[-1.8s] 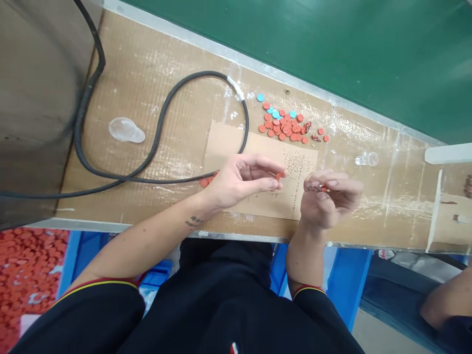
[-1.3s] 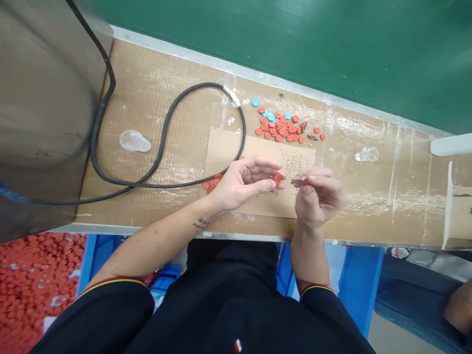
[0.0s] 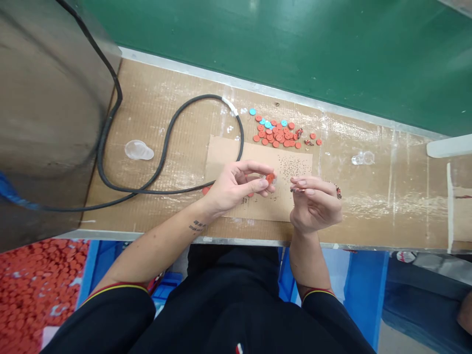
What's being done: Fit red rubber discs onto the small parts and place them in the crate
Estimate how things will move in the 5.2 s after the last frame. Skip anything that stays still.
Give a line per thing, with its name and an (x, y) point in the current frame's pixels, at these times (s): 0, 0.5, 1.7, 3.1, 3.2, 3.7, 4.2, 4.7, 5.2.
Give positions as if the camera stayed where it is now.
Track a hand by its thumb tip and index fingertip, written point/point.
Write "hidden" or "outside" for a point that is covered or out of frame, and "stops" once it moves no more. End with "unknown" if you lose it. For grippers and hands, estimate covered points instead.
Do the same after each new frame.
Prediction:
red rubber disc: (270, 178) (273, 182) (273, 182) (275, 186) (276, 186) (281, 186) (284, 186) (285, 189) (286, 191)
small red and gold figurine: (297, 189) (287, 186) (280, 186) (282, 189) (283, 189) (288, 189) (291, 191) (292, 194) (296, 196)
left hand: (275, 183)/(272, 175) (276, 187)/(272, 178) (277, 189)/(272, 180) (278, 199)/(272, 189) (278, 199)/(274, 189) (274, 195)/(280, 189) (272, 197)/(280, 189) (271, 198)/(285, 191) (272, 203)/(287, 193)
right hand: (293, 189)/(304, 193) (290, 191)/(290, 189) (280, 188)/(280, 189) (282, 191)/(284, 189) (283, 191)/(284, 191) (286, 191)/(291, 190) (286, 192)/(298, 191) (291, 198)/(289, 194) (291, 201)/(294, 193)

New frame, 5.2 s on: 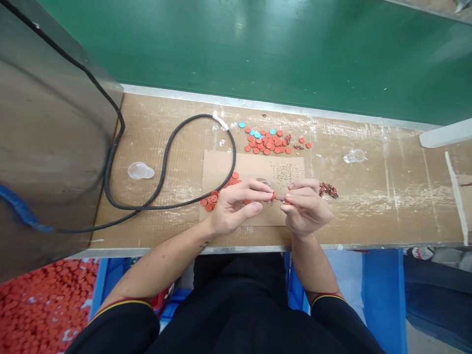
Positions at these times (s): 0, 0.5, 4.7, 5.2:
left hand: (262, 208)/(273, 198) (262, 209)/(274, 197) (235, 177)/(236, 177) (226, 159)/(229, 160)

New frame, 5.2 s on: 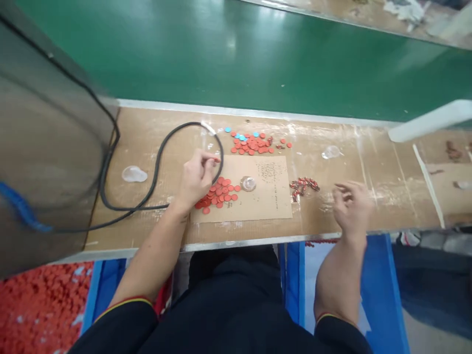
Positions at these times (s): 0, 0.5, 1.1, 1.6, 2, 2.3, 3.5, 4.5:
small red and gold figurine: hidden (314, 180) (310, 159) (257, 178) (258, 178) (258, 180) (251, 180) (251, 181)
left hand: (213, 159)/(216, 161) (215, 159)/(215, 153) (220, 164)/(226, 162) (226, 168)/(226, 163) (222, 166)/(223, 163) stops

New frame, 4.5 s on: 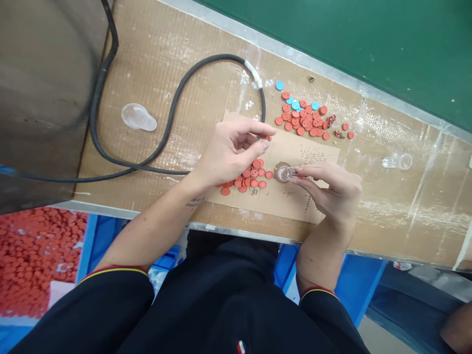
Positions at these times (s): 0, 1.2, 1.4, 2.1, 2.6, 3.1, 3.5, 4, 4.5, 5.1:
red rubber disc: (268, 139) (296, 172) (295, 173) (297, 172) (297, 176) (299, 180) (297, 176) (297, 176) (298, 176) (301, 180)
small red and gold figurine: (296, 174) (348, 179) (354, 183) (354, 188) (339, 189) (332, 186) (319, 182) (310, 182) stops
left hand: (273, 144)/(275, 137) (300, 179)/(301, 162) (301, 182)/(300, 168) (300, 182)/(299, 165) (304, 186)/(298, 171) (305, 193)/(301, 177) (301, 189)/(298, 171) (300, 191)/(295, 176) (301, 189)/(294, 176) (300, 197)/(299, 188)
right hand: (290, 177)/(292, 176) (331, 183)/(358, 190) (336, 184)/(360, 195) (344, 191)/(369, 194) (333, 198)/(346, 186) (329, 194)/(342, 185) (310, 192)/(324, 188) (298, 192)/(310, 190) (294, 189)/(307, 188) (295, 193)/(312, 193)

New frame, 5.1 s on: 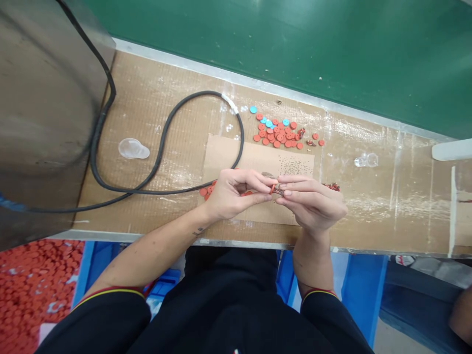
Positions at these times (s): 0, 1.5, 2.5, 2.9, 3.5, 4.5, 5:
small red and gold figurine: (280, 191) (285, 192) (289, 196) (286, 196) (279, 198) (273, 206) (274, 205)
left hand: (275, 201)/(272, 194) (274, 205)/(276, 194) (273, 204)/(282, 192) (274, 201)/(283, 192) (272, 196)/(277, 193) stops
right hand: (272, 199)/(280, 197) (275, 198)/(284, 198) (272, 197)/(290, 201) (268, 200)/(289, 205) (261, 203)/(284, 211) (277, 192)/(273, 193) (277, 192)/(276, 192)

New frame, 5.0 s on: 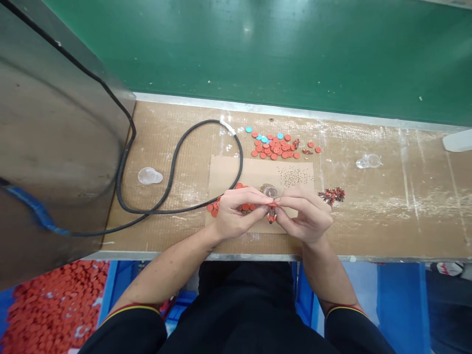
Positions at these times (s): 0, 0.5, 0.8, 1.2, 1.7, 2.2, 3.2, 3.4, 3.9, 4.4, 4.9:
red rubber disc: (272, 205) (295, 203) (353, 265) (375, 289) hidden hidden hidden hidden hidden hidden hidden
small red and gold figurine: (271, 214) (291, 204) (354, 271) (381, 298) (326, 260) (330, 261) hidden hidden hidden hidden hidden
red rubber disc: hidden hidden hidden hidden hidden (232, 165) (229, 162) (230, 163) (226, 159) (219, 156) (220, 153)
small red and gold figurine: hidden hidden hidden hidden hidden hidden (327, 200) (344, 197) (290, 184) (280, 193) (276, 192)
left hand: (269, 209)/(276, 204) (255, 202)/(266, 180) (242, 193)/(247, 187) (247, 191)/(248, 192) unknown
right hand: (274, 202)/(271, 202) (291, 210)/(298, 216) unknown

